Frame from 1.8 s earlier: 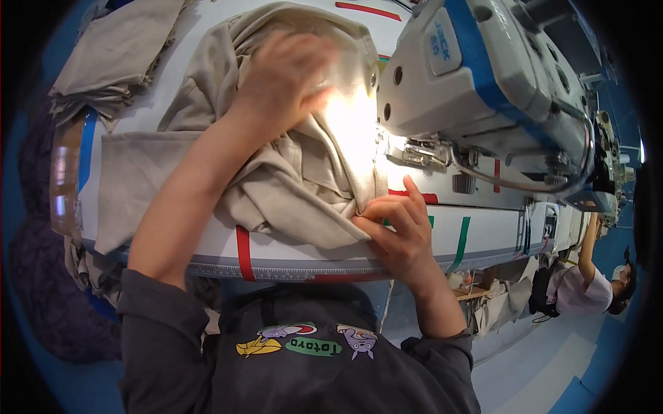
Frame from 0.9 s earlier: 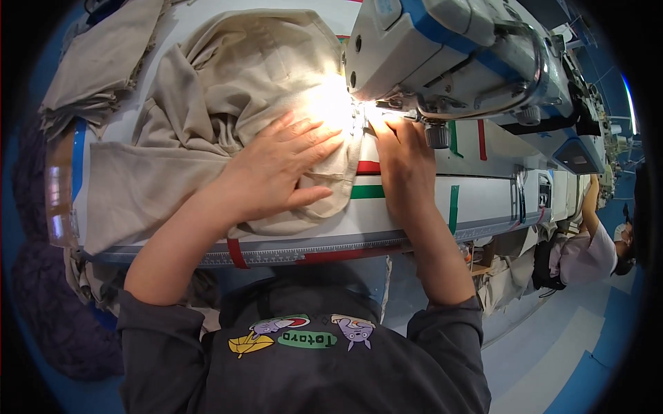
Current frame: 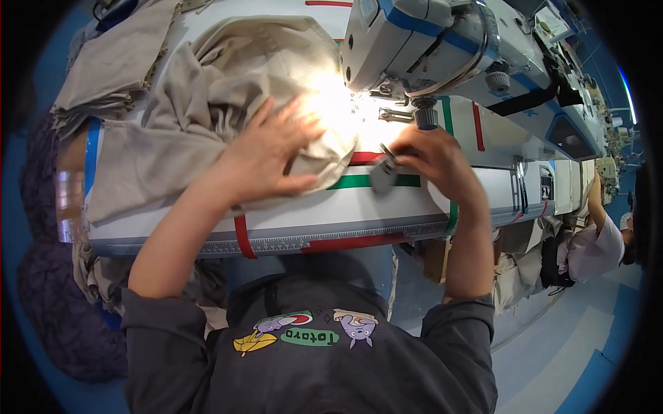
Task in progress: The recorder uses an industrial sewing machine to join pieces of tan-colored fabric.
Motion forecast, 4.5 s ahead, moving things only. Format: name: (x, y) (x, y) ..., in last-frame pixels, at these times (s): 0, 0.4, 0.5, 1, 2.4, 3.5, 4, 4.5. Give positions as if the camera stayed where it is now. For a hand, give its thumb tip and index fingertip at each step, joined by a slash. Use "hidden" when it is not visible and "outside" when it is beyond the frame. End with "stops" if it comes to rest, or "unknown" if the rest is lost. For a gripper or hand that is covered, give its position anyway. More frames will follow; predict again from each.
tan fabric garment: (238, 114) (243, 126) (244, 124) (254, 125) (246, 95) (235, 98) (202, 143) (199, 160)
metal swing-arm seam guide: (384, 172) (430, 188) stops
left hand: (311, 175)/(323, 127) (335, 156)/(347, 141) (336, 156)/(350, 140) (334, 168)/(357, 139) (331, 131)/(345, 112) (334, 129)/(341, 114) (130, 177)/(110, 153) (285, 308)/(295, 295)
right hand: (400, 155)/(400, 144) (340, 219)/(330, 199) (348, 215)/(338, 200) (363, 217)/(352, 205) (364, 156)/(357, 144) (385, 134)/(388, 127) (419, 169)/(419, 167) (259, 224)/(238, 173)

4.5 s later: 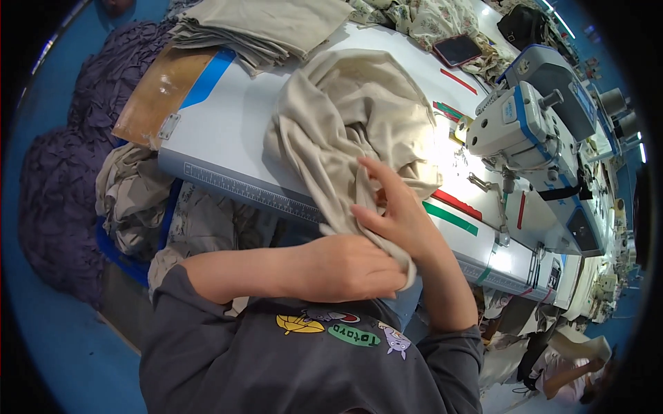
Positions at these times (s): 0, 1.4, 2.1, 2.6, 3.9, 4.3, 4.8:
tan fabric garment: (352, 140) (364, 303) (383, 207) (395, 199) (386, 188) stops
left hand: (370, 281)/(389, 271) (198, 234)/(196, 228) (403, 184)/(410, 146) (415, 206)/(438, 173) (417, 195)/(444, 178) (415, 204)/(447, 182) (418, 198)/(448, 181)
right hand: (368, 211)/(367, 166) (504, 317)/(501, 319) (469, 222)/(474, 209) (492, 247)/(494, 233) (440, 212)/(439, 197) (449, 200)/(452, 183) (447, 204)/(447, 188)

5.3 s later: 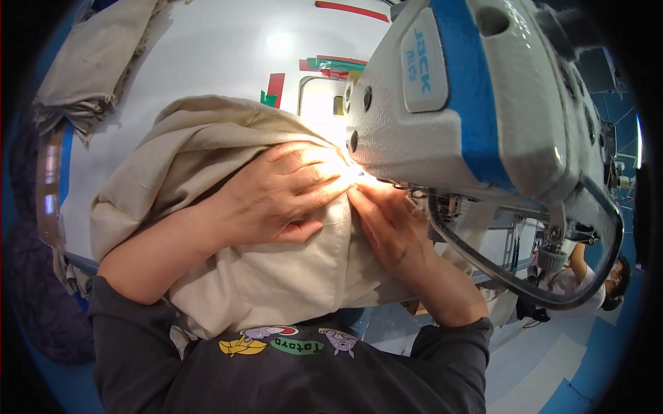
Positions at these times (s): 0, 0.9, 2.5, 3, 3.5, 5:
tan fabric garment: (259, 223) (260, 217) (265, 223) (278, 220) (290, 221) (279, 180)
left hand: (312, 222)/(349, 186) (315, 214)/(342, 171) (307, 194)/(330, 165) (334, 257)/(349, 197) (328, 222)/(338, 206) (338, 55)/(317, 46)
right hand: (358, 211)/(348, 189) (368, 197)/(353, 173) (364, 257)/(372, 243) (370, 298)/(367, 285) (345, 284)/(335, 271) (354, 242)/(341, 232)

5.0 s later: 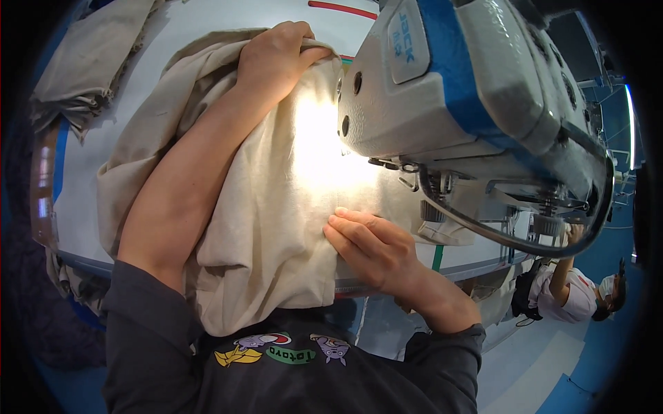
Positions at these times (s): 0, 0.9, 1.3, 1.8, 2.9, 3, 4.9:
tan fabric garment: (269, 176) (249, 154) (224, 130) (226, 128) (224, 112) (223, 113) (61, 317)
left hand: (329, 53)/(308, 44) (315, 179)/(327, 122) (302, 193)/(326, 177) (308, 231)/(333, 202) (320, 196)/(317, 169) (319, 196)/(316, 169) (67, 284)/(61, 284)
right hand: (345, 237)/(331, 226) (345, 226)/(330, 208) (354, 200)/(359, 183) (358, 213)/(345, 192) (401, 167)/(398, 143) (401, 167)/(398, 143) (212, 275)/(193, 276)

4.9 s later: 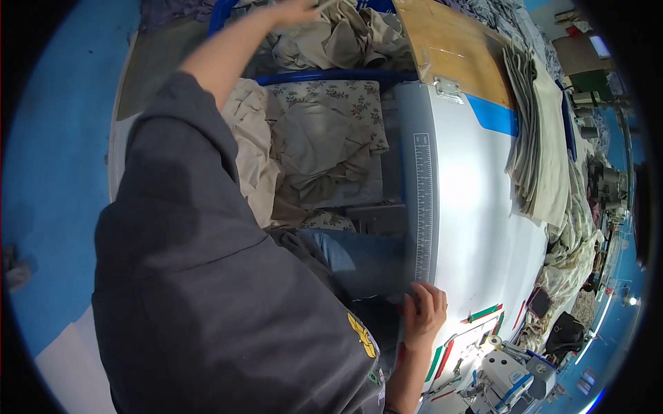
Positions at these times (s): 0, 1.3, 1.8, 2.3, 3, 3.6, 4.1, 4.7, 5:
tan fabric garment: hidden (309, 112) (347, 166) (345, 158) (372, 187) (380, 188) (375, 198) (363, 192) (356, 196)
left hand: (316, 16)/(312, 1) (285, 89)/(296, 99) (357, 164)/(364, 164) (299, 108)/(317, 123) (355, 165)/(356, 178) (364, 215)/(372, 166) (351, 185)/(366, 191) (349, 156)/(363, 155) (343, 153)/(368, 157)
right hand: (409, 296)/(414, 287) (406, 265)/(409, 263) (347, 195)/(353, 178) (396, 191)/(397, 184) (373, 204)/(357, 215) (386, 205)/(368, 212) (496, 361)/(425, 273) (335, 273)/(351, 246) (313, 235)/(318, 226)

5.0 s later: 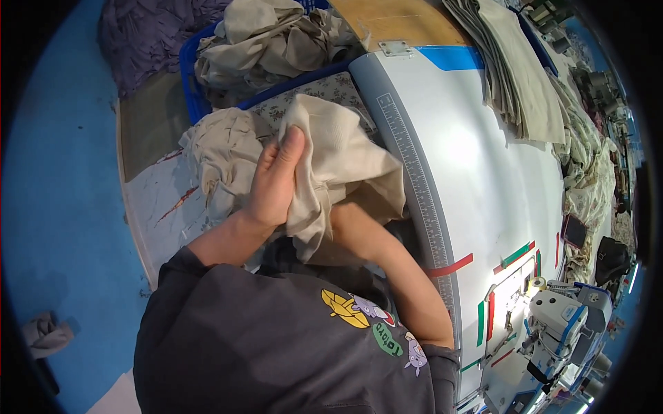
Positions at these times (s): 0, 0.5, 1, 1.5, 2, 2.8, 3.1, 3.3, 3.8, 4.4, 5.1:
tan fabric garment: (334, 171) (366, 210) (396, 143) (489, 157) (482, 139) (488, 135) (499, 130) (512, 157) (532, 184) (506, 129) (520, 153)
left hand: (297, 133)/(320, 128) (402, 321)/(407, 349) (272, 77)/(274, 71) (429, 205)/(448, 192) (386, 6)/outside (384, 91)/(411, 60) (515, 188)/(553, 170) (528, 115)/(557, 122) (554, 124)/(583, 145) (457, 18)/(471, 15) (475, 29)/(504, 25)
right hand: (313, 223)/(318, 214) (361, 174)/(358, 170) (497, 148)/(483, 131) (568, 186)/(555, 146) (527, 194)/(538, 189) (530, 205)/(544, 185) (530, 185)/(552, 170) (543, 196)/(553, 183) (505, 199)/(515, 175) (526, 210)/(537, 199) (529, 160)/(540, 150)

